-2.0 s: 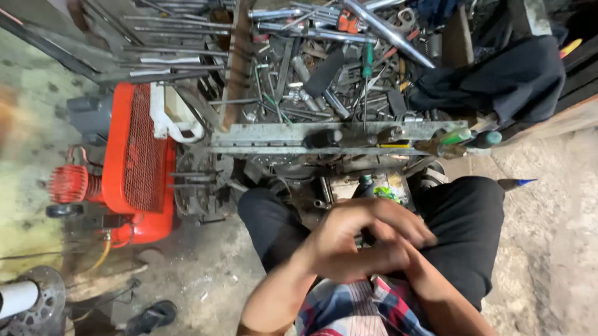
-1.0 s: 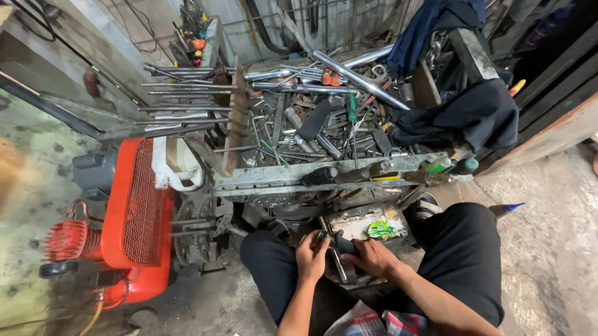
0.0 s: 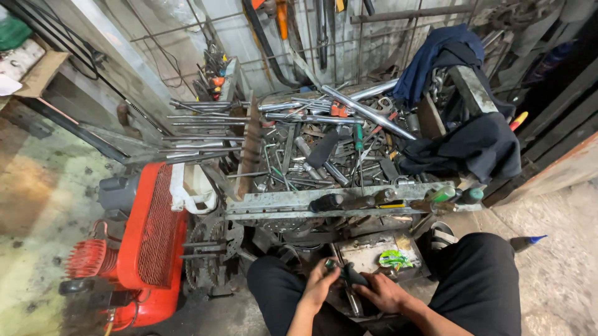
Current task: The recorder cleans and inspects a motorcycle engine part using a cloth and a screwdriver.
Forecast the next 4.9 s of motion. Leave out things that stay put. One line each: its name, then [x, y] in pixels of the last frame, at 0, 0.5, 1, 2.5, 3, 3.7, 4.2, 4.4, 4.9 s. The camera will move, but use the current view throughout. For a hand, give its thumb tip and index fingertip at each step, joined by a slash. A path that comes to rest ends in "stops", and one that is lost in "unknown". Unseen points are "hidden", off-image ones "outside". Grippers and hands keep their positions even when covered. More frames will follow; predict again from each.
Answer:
green-handled screwdriver: [332, 267] [334, 267] [336, 269] [331, 275] [329, 273] [324, 273] [316, 271] [313, 268] [307, 265]
small dark cloth: [356, 278] [350, 287] [344, 273] [338, 281] [347, 286] [340, 272] [340, 279] [340, 284] [339, 275]
left hand: [336, 268]/[334, 263] [339, 272]/[336, 265] [344, 271]/[334, 266] [325, 273]/[320, 270] [331, 278]/[328, 263] [332, 274]/[325, 269] [323, 271]/[320, 273] [319, 270]/[314, 271] [316, 270]/[310, 264]
right hand: [355, 288]/[356, 283] [360, 279]/[354, 279] [349, 287]/[354, 277] [349, 290]/[357, 295] [351, 292]/[357, 300] [347, 290]/[356, 287] [348, 293]/[353, 291] stops

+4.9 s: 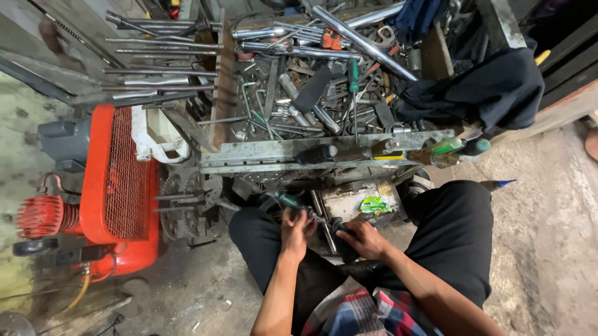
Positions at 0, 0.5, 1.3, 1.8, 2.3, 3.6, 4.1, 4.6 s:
green-handled screwdriver: [296, 207] [284, 204] [349, 215] [332, 208] [348, 213] [376, 225] [346, 204] [344, 202]
small dark cloth: [343, 237] [342, 234] [354, 203] [342, 224] [346, 241] [353, 210] [350, 215] [346, 216]
left hand: [305, 211]/[299, 206] [302, 211]/[291, 198] [341, 231]/[336, 232] [340, 224]/[330, 220] [347, 223]/[340, 221] [368, 240]/[358, 231] [339, 226]/[336, 225] [336, 225]/[329, 226]
right hand: [339, 233]/[344, 233] [343, 235]/[345, 230] [384, 191]/[357, 188] [348, 216]/[340, 213] [348, 224]/[345, 223] [355, 214]/[352, 221] [352, 211]/[346, 213] [347, 213]/[343, 211]

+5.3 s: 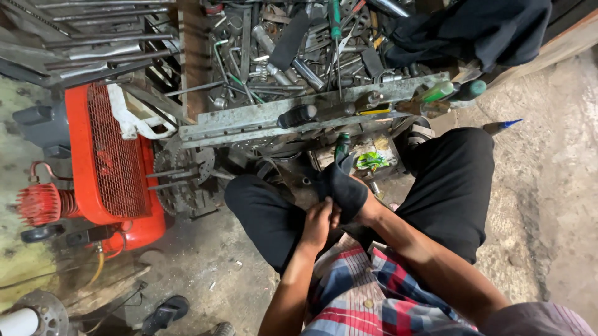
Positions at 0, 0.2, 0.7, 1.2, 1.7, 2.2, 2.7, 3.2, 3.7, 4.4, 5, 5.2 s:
green-handled screwdriver: [339, 159] [345, 154] [356, 148] [348, 153] [343, 191] [343, 186] [345, 193] [343, 192] [344, 194] [346, 198] [346, 197] [338, 189]
small dark cloth: [343, 188] [340, 185] [349, 177] [343, 180] [359, 172] [368, 166] [366, 168] [368, 172] [369, 174] [372, 178] [382, 177] [367, 176]
left hand: [329, 199]/[334, 211] [337, 202]/[332, 205] [328, 195]/[335, 206] [335, 198]/[334, 203] [338, 201]/[338, 210] [330, 202]/[327, 210] [341, 202]/[333, 206] [330, 204]/[323, 211] [331, 207]/[328, 215] [339, 209]/[335, 213] [334, 211]/[335, 216] [330, 206]/[330, 214]
right hand: [340, 183]/[332, 188] [337, 186]/[334, 176] [351, 174]/[340, 177] [344, 179]/[339, 173] [367, 161]/[355, 159] [371, 158]/[364, 157] [368, 161]/[364, 158] [368, 160]/[358, 162] [366, 164]/[360, 162] [355, 190]/[357, 170] [350, 177]/[374, 143] [364, 170]/[358, 166]

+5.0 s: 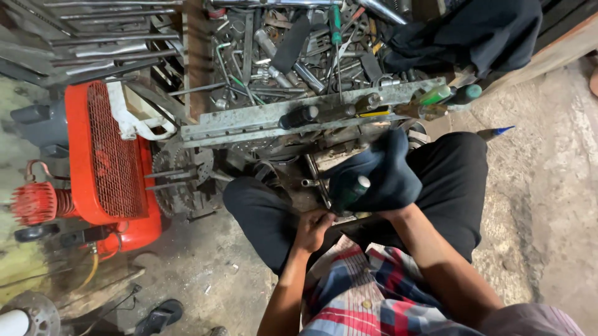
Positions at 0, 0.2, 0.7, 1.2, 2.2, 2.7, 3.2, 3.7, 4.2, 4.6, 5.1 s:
green-handled screwdriver: [344, 200] [337, 192] [327, 201] [328, 208] hidden hidden [322, 213] [322, 215] [324, 215] [326, 219] [327, 222]
small dark cloth: [381, 179] [365, 179] [353, 184] [353, 176] [335, 189] [340, 186] [344, 184] [344, 189] [343, 185] [342, 189] [335, 191]
left hand: [332, 214]/[334, 219] [328, 209]/[328, 218] [323, 205]/[319, 212] [322, 206]/[318, 210] [319, 217]/[310, 217] [318, 218]/[310, 225] [319, 219]/[308, 227] [323, 219]/[312, 222] [325, 225]/[320, 230] [324, 223]/[319, 228] [320, 221]/[321, 227]
right hand: [349, 180]/[373, 145] [362, 173]/[356, 169] [360, 176]/[354, 168] [359, 175]/[353, 165] [348, 193]/[334, 177] [355, 180]/[342, 178] [355, 179]/[345, 185] [354, 174]/[350, 185] [359, 172]/[346, 176] [355, 181]/[341, 181] [349, 188]/[333, 190]

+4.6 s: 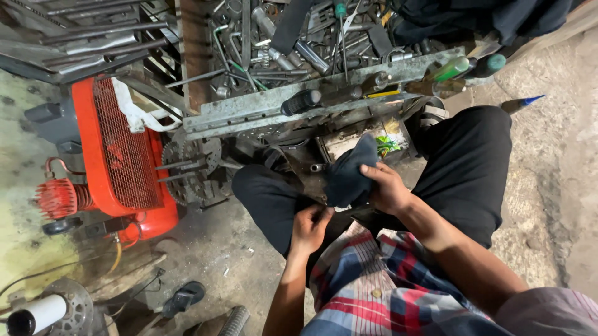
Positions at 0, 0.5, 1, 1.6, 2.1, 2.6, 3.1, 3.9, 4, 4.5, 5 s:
green-handled screwdriver: [335, 205] [337, 208] [336, 207] [335, 205] [339, 216] [315, 185] [344, 179] [318, 168] [348, 172] [403, 198] [340, 166]
small dark cloth: [350, 175] [343, 176] [351, 165] [352, 168] [349, 170] [368, 155] [372, 160] [333, 171] [337, 192] [328, 180] [377, 171]
left hand: [332, 209]/[328, 214] [329, 207]/[331, 213] [338, 204]/[345, 212] [335, 206]/[335, 210] [334, 208]/[338, 222] [314, 207]/[324, 224] [335, 204]/[338, 222] [338, 191]/[322, 201] [345, 194]/[332, 196] [374, 206]/[372, 197] [343, 191]/[330, 206]
right hand: [364, 166]/[350, 165] [359, 173]/[341, 175] [362, 163]/[350, 162] [356, 166]/[349, 165] [364, 162]/[352, 161] [379, 152]/[366, 149] [371, 163]/[359, 158] [345, 173]/[353, 171] [341, 185]/[344, 183] [349, 204]/[349, 200] [362, 174]/[358, 161]

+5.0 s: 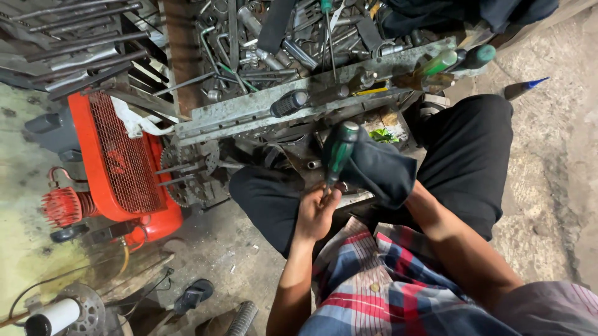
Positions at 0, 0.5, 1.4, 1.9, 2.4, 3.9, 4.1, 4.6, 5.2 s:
green-handled screwdriver: [335, 166] [354, 163] [366, 145] [351, 151] [355, 143] [359, 153] [361, 151] [382, 148] [359, 153]
small dark cloth: [376, 168] [360, 177] [364, 170] [356, 171] [348, 175] [353, 180] [359, 184] [380, 159] [371, 164]
left hand: [339, 192]/[327, 207] [343, 195]/[342, 208] [340, 181]/[344, 200] [335, 185]/[343, 204] [333, 182]/[339, 200] [344, 195]/[346, 185] [345, 198]/[345, 196] stops
right hand: [361, 171]/[356, 159] [349, 187]/[336, 175] [358, 181]/[355, 169] [350, 186]/[347, 178] [349, 190]/[343, 182] [348, 185]/[345, 179] [353, 188]/[348, 176] [377, 166]/[375, 160] [371, 167]/[364, 161]

